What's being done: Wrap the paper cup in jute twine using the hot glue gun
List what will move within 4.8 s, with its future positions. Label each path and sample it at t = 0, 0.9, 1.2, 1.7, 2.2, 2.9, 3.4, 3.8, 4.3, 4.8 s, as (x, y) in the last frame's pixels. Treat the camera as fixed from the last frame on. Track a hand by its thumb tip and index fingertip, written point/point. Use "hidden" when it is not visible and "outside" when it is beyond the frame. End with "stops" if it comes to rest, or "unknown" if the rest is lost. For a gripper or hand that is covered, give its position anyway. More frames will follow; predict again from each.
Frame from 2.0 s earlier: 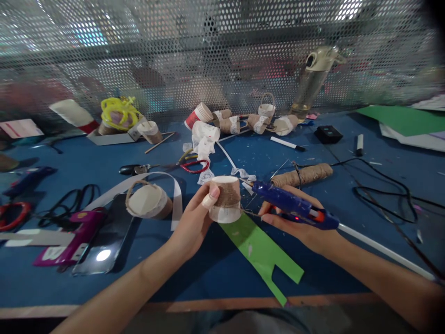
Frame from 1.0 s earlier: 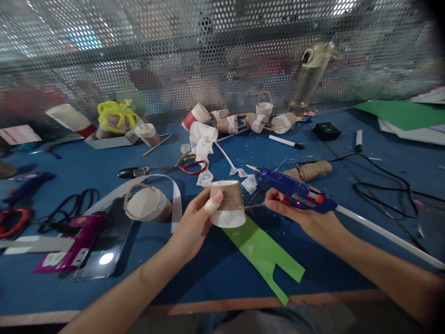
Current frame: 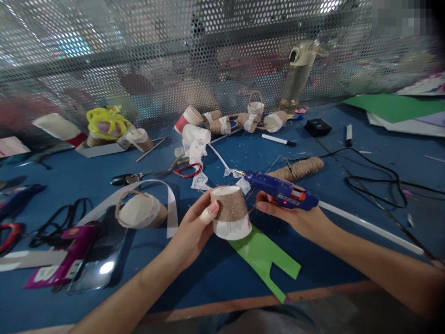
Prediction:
twine-wrapped paper cup: (231, 212) (236, 217) (235, 217) (225, 209) (214, 208) (211, 201) (204, 198) (208, 201) stops
blue hot glue gun: (280, 190) (277, 193) (276, 195) (274, 196) (280, 179) (307, 188) (296, 211) (288, 227) (287, 236) (286, 231)
jute twine spool: (296, 170) (296, 170) (296, 170) (296, 170) (279, 164) (272, 154) stops
left hand: (219, 200)/(226, 189) (222, 209)/(231, 193) (221, 207)/(233, 193) (223, 202)/(229, 189) (196, 200)/(216, 186) (200, 189)/(215, 185) (184, 186)/(207, 177) (191, 193)/(210, 181) (201, 197)/(209, 177) (195, 194)/(209, 179)
right hand: (256, 206)/(263, 202) (253, 211)/(262, 203) (251, 213)/(261, 205) (255, 210)/(257, 202) (265, 188)/(268, 184) (276, 193)/(288, 196) unknown

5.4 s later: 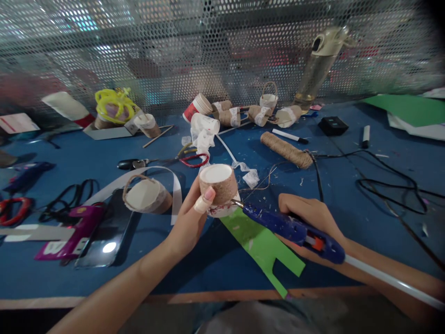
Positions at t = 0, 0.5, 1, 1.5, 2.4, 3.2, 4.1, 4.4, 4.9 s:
twine-wrapped paper cup: (219, 190) (221, 191) (218, 190) (221, 191) (219, 191) (235, 198) stops
blue hot glue gun: (291, 231) (292, 232) (292, 223) (292, 230) (289, 215) (294, 208) (295, 198) (299, 193) (296, 193)
left hand: (208, 185)/(216, 168) (204, 183)/(219, 171) (203, 177)/(220, 170) (206, 179)/(222, 171) (204, 174)/(221, 172) (230, 190)/(235, 182) stops
right hand: (279, 226)/(297, 224) (282, 230)/(298, 226) (285, 225)/(298, 222) (282, 229)/(296, 225) (279, 218)/(297, 222) (260, 219)/(265, 209) (260, 208)/(272, 206) (264, 203)/(278, 205) (262, 202)/(273, 204)

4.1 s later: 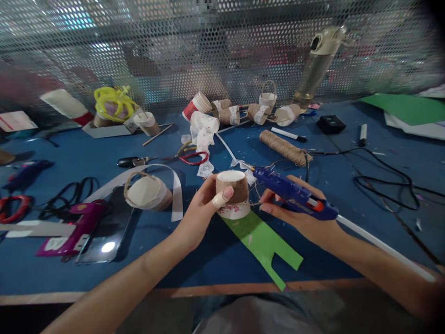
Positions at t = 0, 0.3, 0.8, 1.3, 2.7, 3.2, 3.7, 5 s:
twine-wrapped paper cup: (233, 195) (233, 195) (234, 196) (237, 198) (240, 201) (238, 198) (230, 194) (217, 186)
blue hot glue gun: (293, 193) (297, 189) (294, 188) (292, 187) (286, 195) (284, 193) (291, 196) (290, 218)
left hand: (231, 187)/(232, 180) (231, 187)/(231, 178) (231, 186)/(233, 180) (231, 188)/(237, 181) (239, 201)/(241, 183) (246, 204)/(237, 174) (222, 182)/(233, 176) (206, 177)/(219, 169)
right hand: (259, 204)/(271, 202) (263, 199)/(277, 201) (261, 197)/(272, 200) (260, 197)/(270, 199) (263, 203)/(274, 203) (259, 204)/(269, 200) (262, 203)/(272, 199) (275, 218)/(293, 219)

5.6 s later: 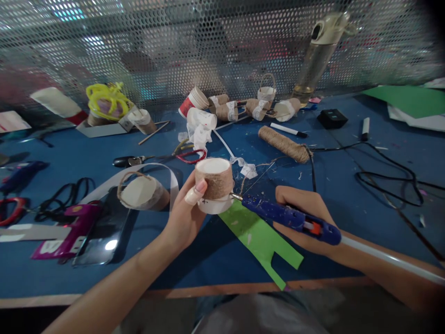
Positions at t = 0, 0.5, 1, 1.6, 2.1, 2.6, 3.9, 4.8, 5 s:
twine-wrapped paper cup: (214, 186) (214, 186) (224, 191) (224, 189) (227, 193) (232, 195) (232, 196) (221, 193) (218, 188)
blue hot glue gun: (289, 218) (288, 213) (294, 184) (294, 188) (296, 184) (287, 179) (287, 180) (327, 190) (341, 193)
jute twine spool: (284, 145) (284, 145) (284, 145) (284, 145) (284, 145) (284, 145) (284, 145) (295, 146) (297, 147)
left hand: (204, 178)/(214, 167) (200, 174)/(206, 163) (203, 177)/(222, 172) (215, 176)/(226, 174) (216, 177)/(228, 176) (219, 180)/(232, 177) (225, 190)/(233, 176) (207, 181)/(231, 175) (203, 175)/(223, 170)
right hand: (276, 216)/(295, 218) (274, 212)/(293, 216) (262, 200)/(269, 183) (258, 206)/(267, 202) (260, 201)/(272, 197) (258, 198)/(267, 199) (260, 195)/(274, 189) unknown

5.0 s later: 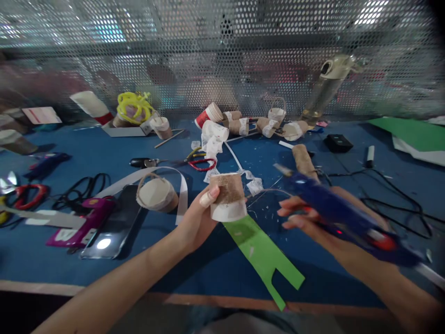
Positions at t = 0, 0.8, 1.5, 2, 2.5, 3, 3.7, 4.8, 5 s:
twine-wrapped paper cup: (227, 197) (226, 194) (227, 195) (226, 195) (227, 194) (226, 195) (226, 196) (236, 201) (234, 199)
blue hot glue gun: (344, 215) (301, 231) (293, 243) (294, 239) (295, 236) (296, 235) (296, 233) (309, 213) (308, 211)
left hand: (216, 183)/(233, 180) (226, 190)/(227, 175) (231, 197)/(228, 178) (227, 192)/(226, 174) (221, 187)/(228, 175) (220, 186)/(229, 178) (217, 181)/(228, 179) (232, 191)/(237, 188) (233, 189)/(235, 185)
right hand: (297, 219)/(307, 211) (281, 226)/(296, 233) (279, 241)/(295, 239) (281, 235)/(298, 235) (285, 234)/(299, 235) (284, 232)/(301, 236) (281, 232)/(302, 235) (268, 217)/(278, 216) (269, 219)/(285, 218)

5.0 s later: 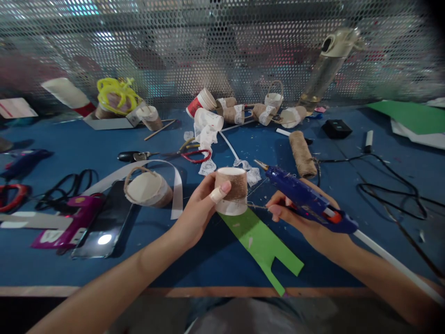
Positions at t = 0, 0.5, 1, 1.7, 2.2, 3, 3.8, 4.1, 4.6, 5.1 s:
twine-wrapped paper cup: (231, 191) (230, 191) (235, 195) (238, 197) (241, 200) (243, 203) (222, 185) (222, 187) stops
blue hot glue gun: (308, 199) (301, 188) (295, 186) (293, 187) (290, 187) (284, 192) (291, 218) (301, 207) (292, 218) (292, 230)
left hand: (229, 180)/(231, 177) (231, 183)/(228, 177) (229, 184)/(234, 180) (231, 185)/(239, 180) (234, 187)/(243, 182) (238, 192)/(244, 185) (212, 170)/(226, 169) (213, 171)/(225, 171) (215, 177)/(224, 171) (220, 181)/(226, 171)
right hand: (268, 209)/(285, 208) (268, 197)/(282, 202) (264, 197)/(277, 203) (264, 198)/(276, 201) (262, 199)/(274, 199) (265, 201)/(273, 190) (263, 227)/(277, 223) (272, 206)/(274, 202) (270, 218)/(288, 225) (273, 228)/(294, 228)

